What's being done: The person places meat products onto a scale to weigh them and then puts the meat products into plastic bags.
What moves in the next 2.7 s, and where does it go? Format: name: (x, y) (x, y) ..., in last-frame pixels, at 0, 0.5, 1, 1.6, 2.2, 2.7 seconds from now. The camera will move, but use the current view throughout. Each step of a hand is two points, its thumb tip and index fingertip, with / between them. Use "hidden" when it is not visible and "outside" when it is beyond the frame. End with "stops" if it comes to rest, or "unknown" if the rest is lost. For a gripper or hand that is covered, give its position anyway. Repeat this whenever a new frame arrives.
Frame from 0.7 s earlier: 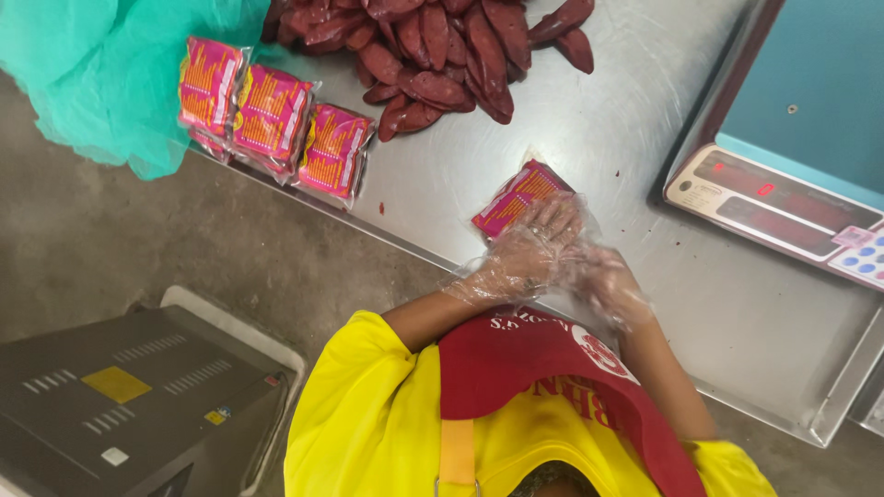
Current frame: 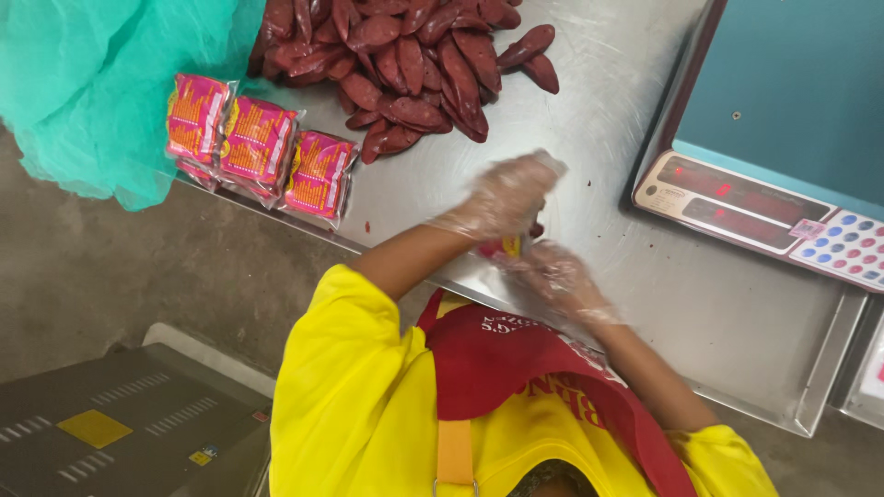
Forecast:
pink plastic pack of sliced meat: (514, 240) (568, 251) (574, 259) (570, 208) (312, 95) (309, 106)
left hand: (541, 197)/(553, 184) (561, 265)/(575, 229) (558, 241)/(558, 227) (578, 224)/(568, 209) (289, 68)/(275, 85) (204, 121)/(203, 96)
right hand: (522, 270)/(520, 262) (617, 183)/(637, 189) (608, 228)/(608, 243) (680, 171)/(629, 196) (462, 132)/(461, 158) (448, 152)/(442, 165)

